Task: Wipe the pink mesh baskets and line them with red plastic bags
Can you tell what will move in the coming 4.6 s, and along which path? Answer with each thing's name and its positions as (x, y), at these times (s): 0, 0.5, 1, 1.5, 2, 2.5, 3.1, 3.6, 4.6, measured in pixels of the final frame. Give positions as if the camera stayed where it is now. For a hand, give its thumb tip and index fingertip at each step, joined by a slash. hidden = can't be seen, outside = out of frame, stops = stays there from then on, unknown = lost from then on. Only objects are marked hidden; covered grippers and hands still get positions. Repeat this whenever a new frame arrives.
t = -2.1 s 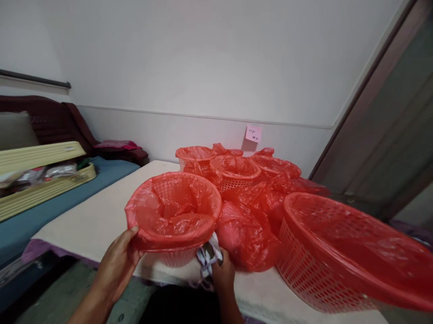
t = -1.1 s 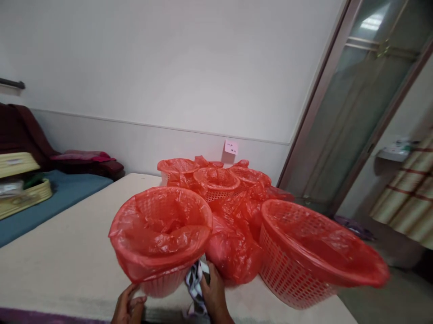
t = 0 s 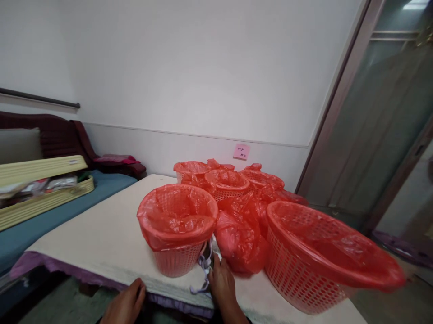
red plastic bag: (178, 215) (178, 215) (178, 215) (178, 215) (178, 215) (178, 215) (178, 215) (175, 213) (158, 212)
striped cloth: (208, 261) (208, 270) (199, 285) stops
left hand: (143, 287)/(145, 293) (108, 299)/(107, 296) (114, 216)/(69, 168) (129, 219)/(94, 171) (131, 222)/(97, 173) (125, 229)/(124, 244) (142, 238)/(146, 240) (152, 231)/(151, 233) (142, 205)/(136, 216)
right hand: (216, 271)/(214, 254) (215, 272)/(218, 255) (214, 197)/(245, 163) (210, 201)/(224, 161) (208, 206)/(215, 170) (202, 218)/(198, 220) (219, 210)/(224, 207) (214, 216)/(218, 222) (140, 224)/(140, 217)

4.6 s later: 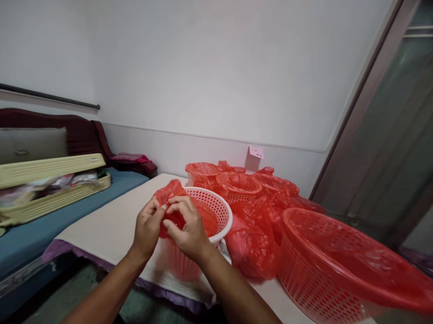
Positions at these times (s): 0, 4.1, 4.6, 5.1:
pink mesh basket: (196, 232) (155, 202) (143, 205) (140, 202)
red plastic bag: (179, 212) (170, 261) (192, 234) (186, 235)
left hand: (166, 205)/(161, 215) (133, 219)/(126, 213) (132, 211)/(123, 205) (156, 243)/(155, 227)
right hand: (166, 222)/(167, 215) (183, 272)/(183, 267) (198, 243)/(196, 238) (197, 243)/(198, 236)

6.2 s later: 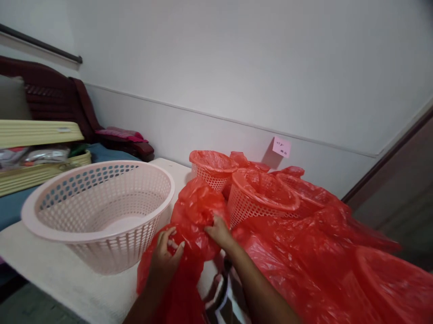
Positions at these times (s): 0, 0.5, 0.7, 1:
right hand: (200, 225)/(199, 214) (207, 250)/(200, 230) (202, 254)/(189, 233) (197, 243)/(196, 243)

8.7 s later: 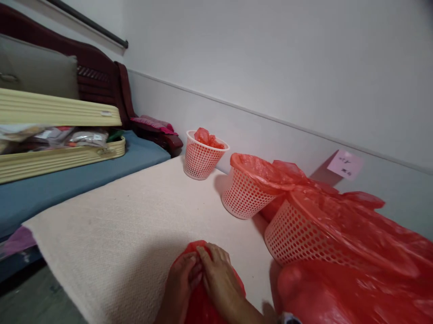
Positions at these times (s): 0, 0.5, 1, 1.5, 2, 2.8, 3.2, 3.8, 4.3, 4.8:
red plastic bag: (206, 286) (245, 297) (258, 295) (257, 297) (259, 302) hidden hidden hidden hidden hidden
pink mesh basket: (252, 190) (252, 190) (252, 190) (252, 190) (252, 190) (249, 189) (248, 189) (199, 204) (185, 227) (182, 247)
red plastic bag: (260, 172) (260, 172) (260, 172) (260, 172) (260, 172) (259, 169) (252, 172) (202, 180) (186, 192) (183, 195)
left hand: (198, 254)/(199, 254) (219, 278)/(218, 283) (240, 317)/(234, 317) unknown
right hand: (206, 266)/(196, 249) (240, 251)/(231, 246) (225, 267)/(221, 252) (225, 269)/(220, 257) (226, 269)/(220, 261) (255, 185)/(257, 171) (247, 190)/(244, 192) (227, 226)/(221, 228) (216, 256)/(211, 253) (211, 258)/(208, 269)

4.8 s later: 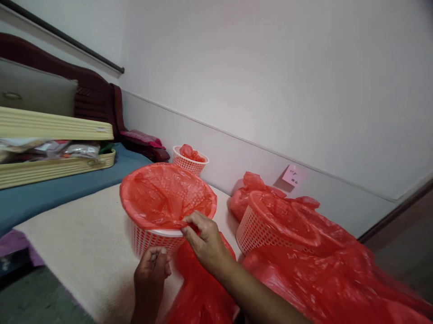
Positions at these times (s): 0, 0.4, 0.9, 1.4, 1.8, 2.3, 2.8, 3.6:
pink mesh basket: (166, 219) (166, 219) (168, 228) (166, 229) (166, 229) (169, 230) (174, 230) (204, 227)
red plastic bag: (168, 196) (169, 200) (172, 198) (173, 201) (171, 201) (175, 200) (175, 199) (153, 223)
left hand: (166, 246)/(165, 255) (157, 254)/(157, 261) (167, 254)/(164, 258) (165, 254)/(163, 259) (163, 255)/(163, 261) (163, 255)/(162, 264) (163, 255)/(162, 265) unknown
right hand: (184, 226)/(182, 231) (189, 235)/(187, 240) (196, 217)/(196, 220) (173, 241)/(177, 230) (198, 234)/(191, 229) (225, 207)/(221, 202) (219, 194)/(215, 191) outside

